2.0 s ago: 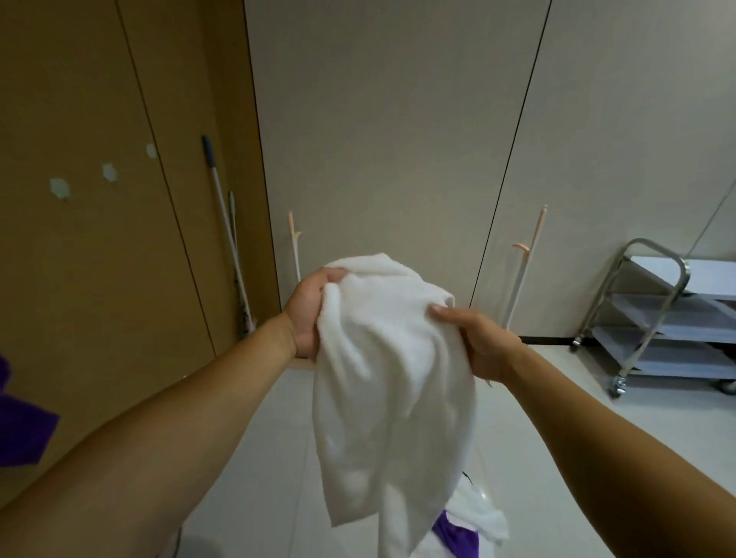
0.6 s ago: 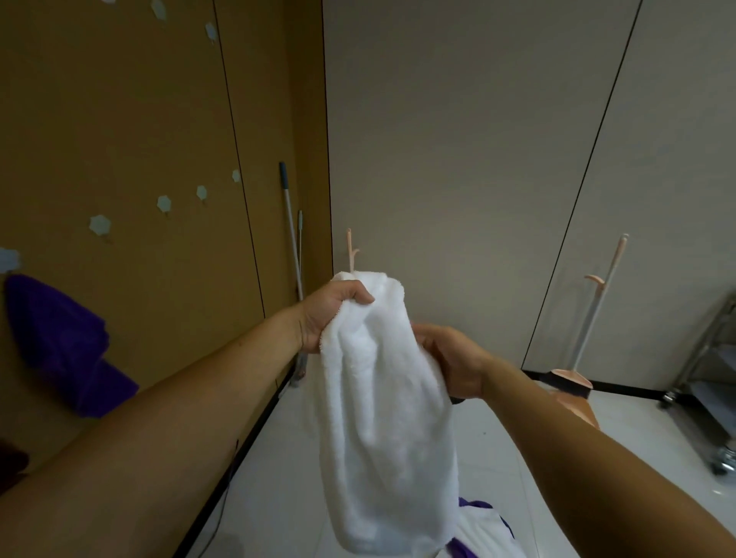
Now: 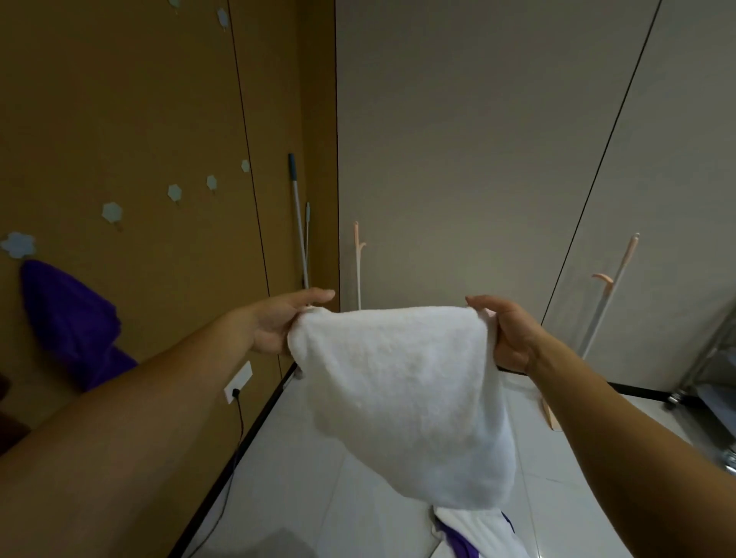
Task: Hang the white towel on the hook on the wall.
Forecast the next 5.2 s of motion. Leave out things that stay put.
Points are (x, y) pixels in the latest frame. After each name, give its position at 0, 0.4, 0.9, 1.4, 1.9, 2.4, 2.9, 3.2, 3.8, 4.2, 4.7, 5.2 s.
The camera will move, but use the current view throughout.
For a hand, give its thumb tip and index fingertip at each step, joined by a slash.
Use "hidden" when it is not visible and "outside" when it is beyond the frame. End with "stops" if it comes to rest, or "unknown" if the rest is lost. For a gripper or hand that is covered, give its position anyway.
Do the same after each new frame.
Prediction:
white towel: (408, 397) (394, 380) (384, 386) (378, 387) (357, 375) (357, 394) (335, 375) (276, 347) (101, 294) (28, 243) outside outside
left hand: (334, 300)/(340, 320) (323, 312)/(333, 297) (306, 294)/(306, 300) (282, 312)/(291, 307) (269, 312)/(270, 311) (270, 344)/(280, 325) (239, 325)/(234, 327) (167, 280)/(156, 288) outside outside outside outside
right hand: (463, 305)/(454, 316) (495, 299)/(492, 308) (489, 312)/(489, 305) (470, 338)/(470, 331) (457, 328)/(453, 315) (447, 335)/(448, 326) (396, 312)/(404, 307) (338, 260)/(346, 261) (129, 198)/(141, 202) (50, 119)/(67, 134) outside outside

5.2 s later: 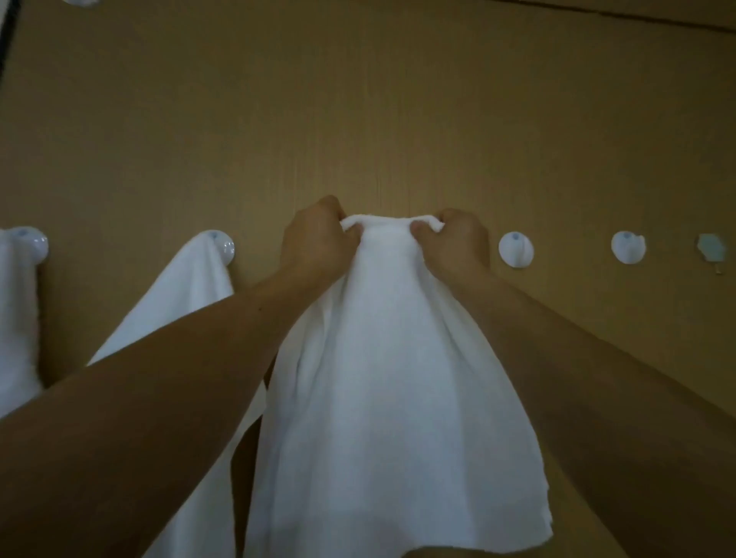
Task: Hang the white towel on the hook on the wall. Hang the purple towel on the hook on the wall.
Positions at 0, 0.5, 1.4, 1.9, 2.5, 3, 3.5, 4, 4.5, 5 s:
white towel: (397, 397) (406, 414) (409, 445) (412, 424) (402, 502) hidden hidden hidden hidden hidden
left hand: (356, 216)/(341, 222) (368, 277)/(347, 244) (387, 279)/(380, 301) (384, 459)/(387, 472) unknown
right hand: (416, 220)/(421, 229) (416, 248)/(437, 227) (405, 302)/(401, 328) (469, 440)/(465, 442) unknown

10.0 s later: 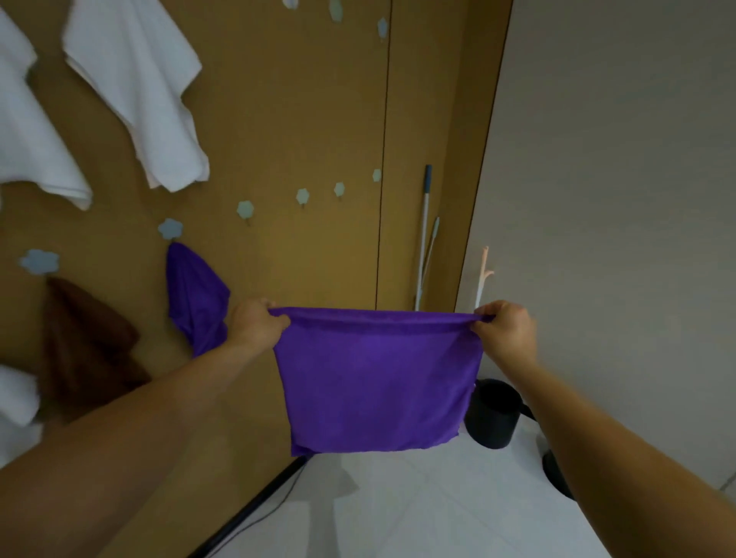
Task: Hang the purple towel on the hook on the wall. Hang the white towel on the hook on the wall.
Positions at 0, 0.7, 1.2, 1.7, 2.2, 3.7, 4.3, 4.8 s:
purple towel: (377, 380) (289, 310) (284, 289) (256, 271) (263, 291) (270, 303) stops
left hand: (282, 319)/(282, 317) (210, 241)/(216, 233) (257, 231)/(256, 241) (225, 211)/(216, 217) (251, 250)/(245, 259) (277, 336)/(272, 327) (413, 439)/(423, 421) outside
right hand: (476, 327)/(472, 318) (311, 251)/(317, 245) (289, 227)/(290, 227) (257, 207)/(260, 210) (260, 236)/(266, 232) (320, 323)/(326, 321) (473, 472)/(478, 501) outside

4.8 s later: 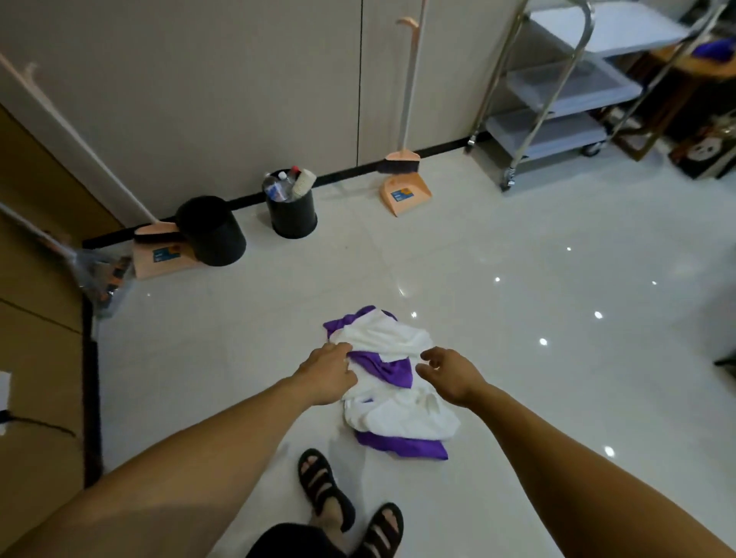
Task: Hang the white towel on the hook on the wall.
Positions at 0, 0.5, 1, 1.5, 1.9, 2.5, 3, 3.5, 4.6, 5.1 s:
white towel: (400, 415) (400, 415) (400, 415) (403, 386) (394, 325) (393, 248) (379, 228) (415, 245) (394, 242) (434, 217)
left hand: (353, 372)/(350, 347) (366, 385)/(361, 373) (359, 406)/(355, 398) (381, 408)/(374, 376) (404, 308)/(400, 311) (351, 176)/(347, 169) (267, 167)/(250, 153) (355, 146)/(326, 160) (331, 116)/(320, 64) (356, 153)/(345, 154)
right hand: (416, 367)/(421, 359) (405, 382)/(407, 382) (378, 415)/(376, 403) (387, 392)/(392, 394) (418, 316)/(422, 304) (428, 251)/(437, 239) (421, 172)/(443, 175) (375, 113)/(386, 107) (373, 14)/(375, 54) outside/(343, 25)

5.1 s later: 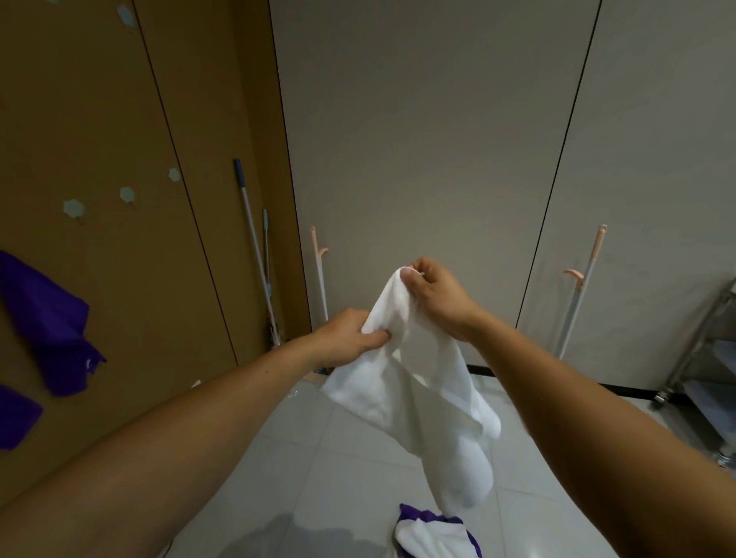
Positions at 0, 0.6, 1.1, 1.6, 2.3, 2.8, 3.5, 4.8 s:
white towel: (420, 380) (398, 356) (370, 375) (378, 390) (366, 378) (349, 370) (326, 376) (172, 294)
left hand: (394, 332)/(393, 331) (368, 313)/(372, 323) (373, 368)/(368, 365) (345, 272)/(366, 279) (282, 292)/(282, 301) (243, 305)/(245, 317) (215, 318)/(218, 322) (85, 238)/(81, 233)
right hand: (404, 269)/(405, 281) (464, 252)/(466, 264) (431, 271)/(438, 272) (409, 310)/(397, 341) (470, 288)/(460, 305) (450, 263)/(446, 282) (419, 289)/(425, 298) (184, 232)/(191, 231)

